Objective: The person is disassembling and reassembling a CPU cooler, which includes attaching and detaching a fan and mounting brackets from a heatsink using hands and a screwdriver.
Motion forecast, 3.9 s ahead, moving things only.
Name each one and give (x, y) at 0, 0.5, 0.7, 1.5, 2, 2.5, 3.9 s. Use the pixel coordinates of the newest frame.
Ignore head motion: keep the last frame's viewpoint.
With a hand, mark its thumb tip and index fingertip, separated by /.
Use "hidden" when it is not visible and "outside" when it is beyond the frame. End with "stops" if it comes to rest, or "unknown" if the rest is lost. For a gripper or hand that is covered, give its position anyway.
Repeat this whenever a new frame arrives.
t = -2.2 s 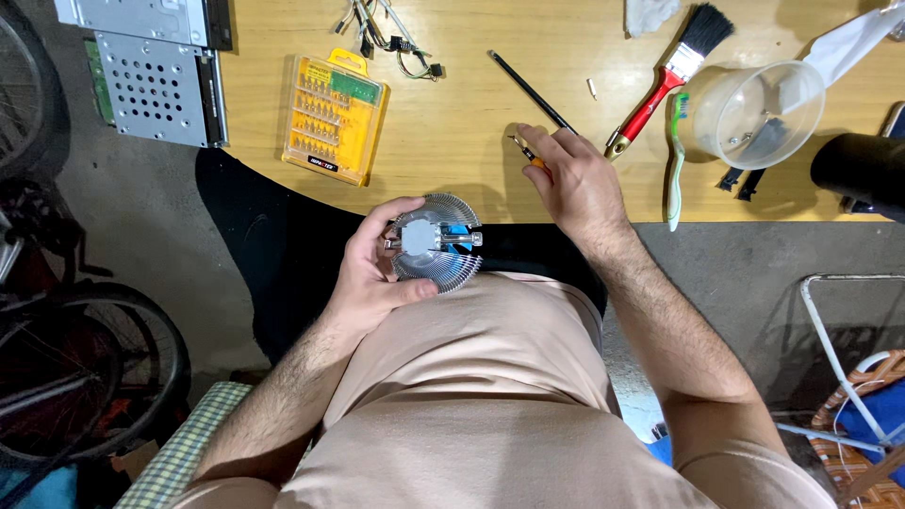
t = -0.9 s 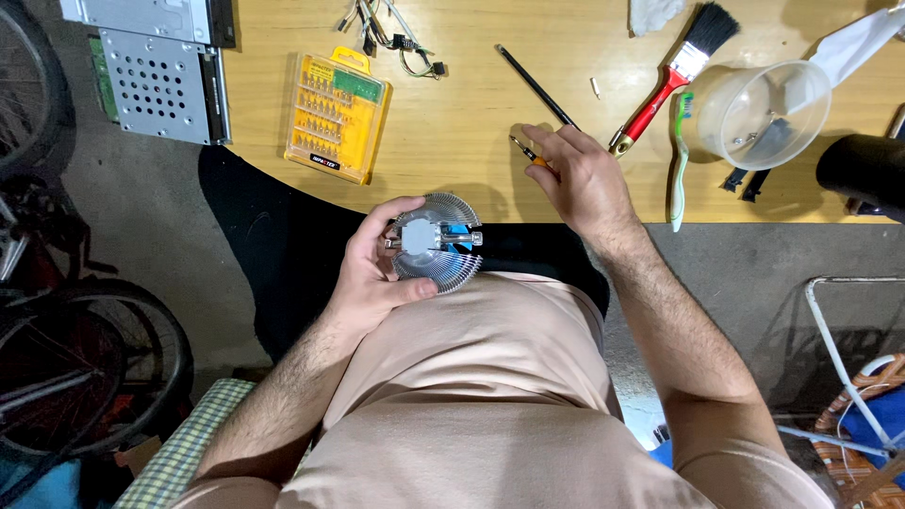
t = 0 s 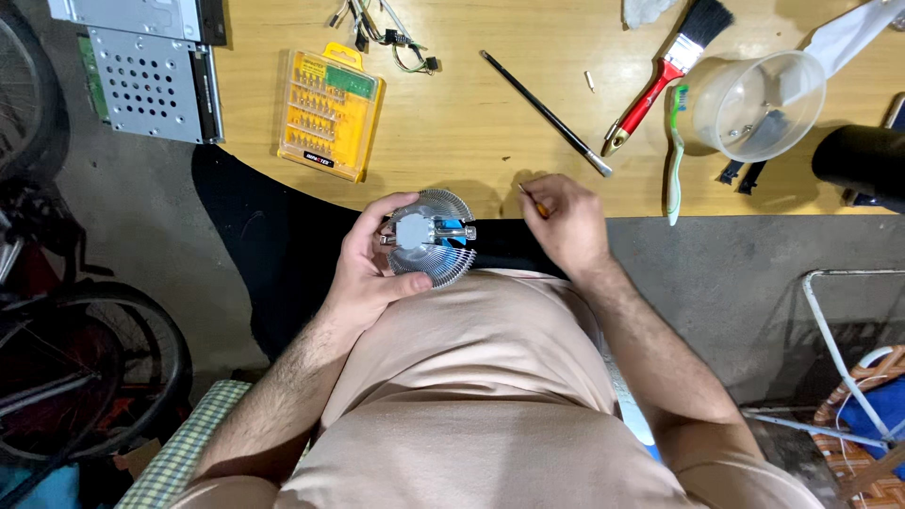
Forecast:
left hand: (438, 285)/(414, 195) (432, 283)/(410, 192) (427, 283)/(405, 192) (427, 282)/(405, 191) (429, 281)/(405, 191) (430, 285)/(407, 194) (425, 263)/(407, 175)
right hand: (522, 199)/(525, 188) (507, 175)/(515, 178) (510, 175)/(516, 179) (517, 178)/(523, 185) (523, 179)/(528, 167) (523, 179)/(523, 166) (510, 171)/(502, 165)

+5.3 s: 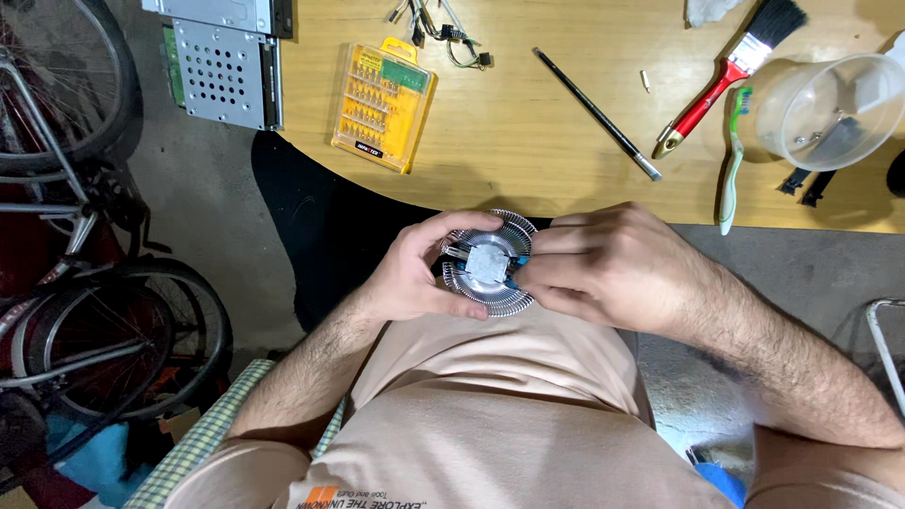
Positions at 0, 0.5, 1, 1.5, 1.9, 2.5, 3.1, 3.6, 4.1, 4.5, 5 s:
round CPU cooler with blue fan: (492, 263) (494, 261) (497, 263) (487, 264) (481, 266) (479, 272) (481, 272) (484, 273) (473, 272) (476, 282) (477, 282)
red and orange screwdriver: hidden hidden hidden (593, 330) (622, 327) (558, 311) (553, 306) (560, 308) (552, 308) (556, 317) (561, 317)
left hand: (488, 323)/(493, 227) (492, 323)/(494, 229) (495, 325)/(495, 232) (480, 325)/(472, 232) (480, 329)/(468, 235) (475, 335)/(465, 243) (477, 335)/(468, 241) (482, 332)/(479, 244) (480, 328)/(466, 242) (482, 340)/(473, 252) (482, 339)/(473, 251)
right hand: (517, 273)/(557, 293) (520, 269)/(550, 290) (527, 268)/(545, 290) (613, 328)/(592, 303) (590, 328)/(594, 332) (571, 316)/(569, 309) (572, 311)/(565, 305) (557, 321)/(560, 300) (544, 311)/(542, 297) (544, 311)/(546, 312) (540, 321)/(552, 304)

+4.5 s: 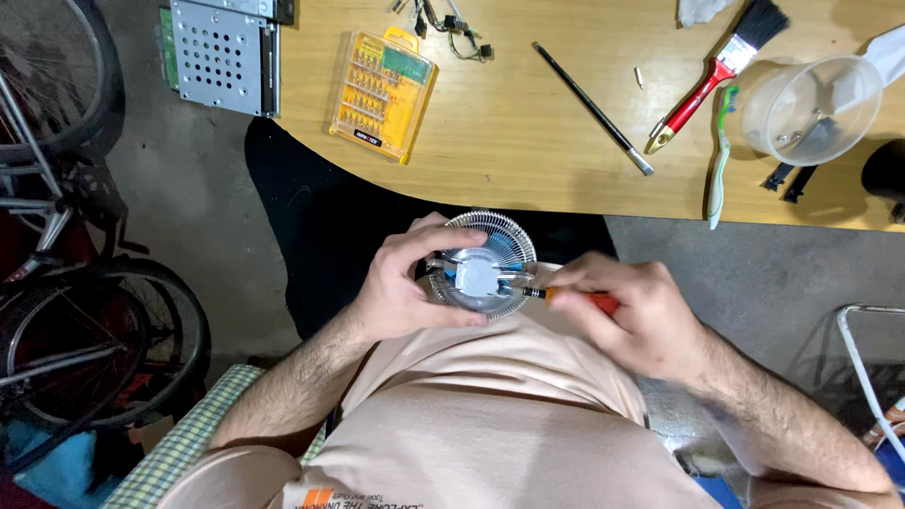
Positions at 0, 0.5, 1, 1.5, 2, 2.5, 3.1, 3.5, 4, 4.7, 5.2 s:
round CPU cooler with blue fan: (482, 264) (483, 265) (489, 265) (501, 264) (503, 267) (486, 248) (500, 229) (525, 269) (517, 308) (517, 312) (511, 298)
red and orange screwdriver: (563, 297) (567, 297) (557, 297) (583, 299) (572, 298) (601, 227) (576, 149) stops
left hand: (487, 322)/(480, 234) (486, 323)/(480, 234) (493, 323)/(487, 230) (502, 323)/(501, 228) (502, 323)/(506, 231) (489, 303)/(478, 211) (509, 260)/(515, 239) (503, 256)/(530, 289) (511, 378)/(444, 215) (509, 380)/(462, 246) (502, 383)/(464, 245)
right hand: (550, 293)/(550, 295) (544, 304)/(556, 287) (561, 290)/(559, 293) (575, 298)/(587, 284) (569, 300)/(572, 306) (596, 230)/(600, 216) (586, 216)/(526, 192) (541, 332)/(538, 197) (512, 337)/(586, 283) (503, 351)/(559, 229) (493, 335)/(526, 231)

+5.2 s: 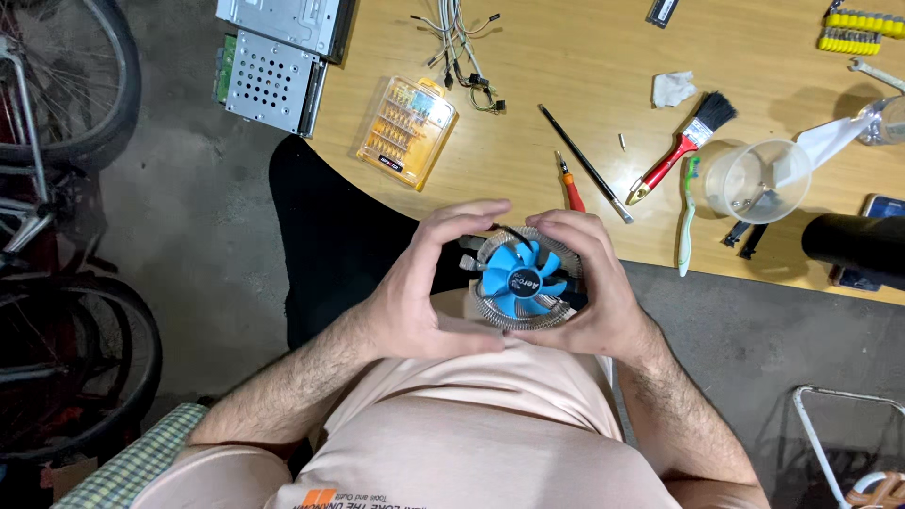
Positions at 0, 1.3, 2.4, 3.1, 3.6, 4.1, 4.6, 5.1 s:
round CPU cooler with blue fan: (526, 280) (531, 301) (515, 296) stops
left hand: (515, 352)/(495, 223) (509, 374)/(535, 232) (511, 365)/(518, 234) (508, 355)/(506, 221) (510, 352)/(506, 222) (515, 350)/(515, 230) (516, 355)/(513, 230) (513, 357)/(510, 229)
right hand: (501, 325)/(542, 225) (504, 366)/(549, 238) (516, 358)/(558, 301) (526, 366)/(556, 255) (563, 284)/(576, 271) (569, 289)/(580, 274) (568, 333)/(572, 309) (576, 329)/(575, 294)

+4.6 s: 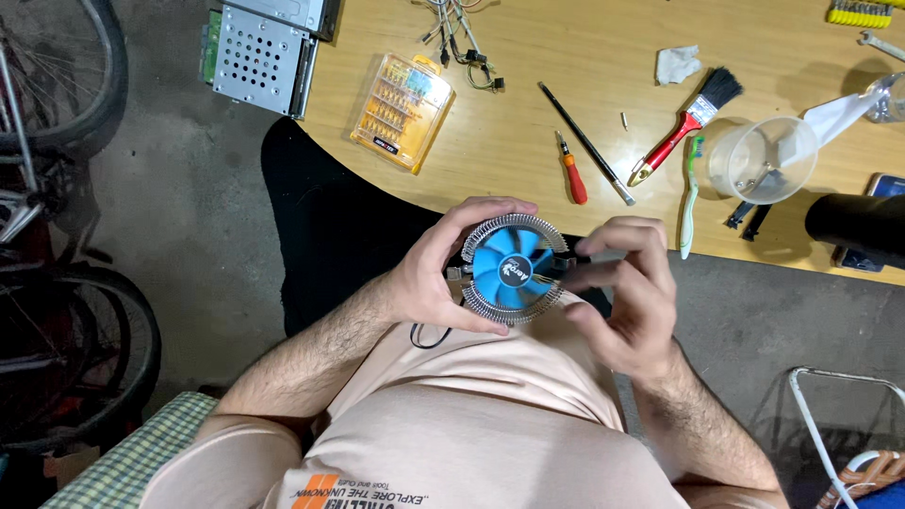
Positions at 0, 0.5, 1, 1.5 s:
round CPU cooler with blue fan: (513, 269) (512, 269) (516, 265) (549, 246)
left hand: (513, 336)/(509, 208) (510, 338)/(506, 207) (514, 333)/(507, 198) (489, 268)/(484, 210)
right hand: (566, 314)/(571, 289) (575, 309)/(574, 274) (514, 331)/(558, 208) (542, 320)/(577, 188)

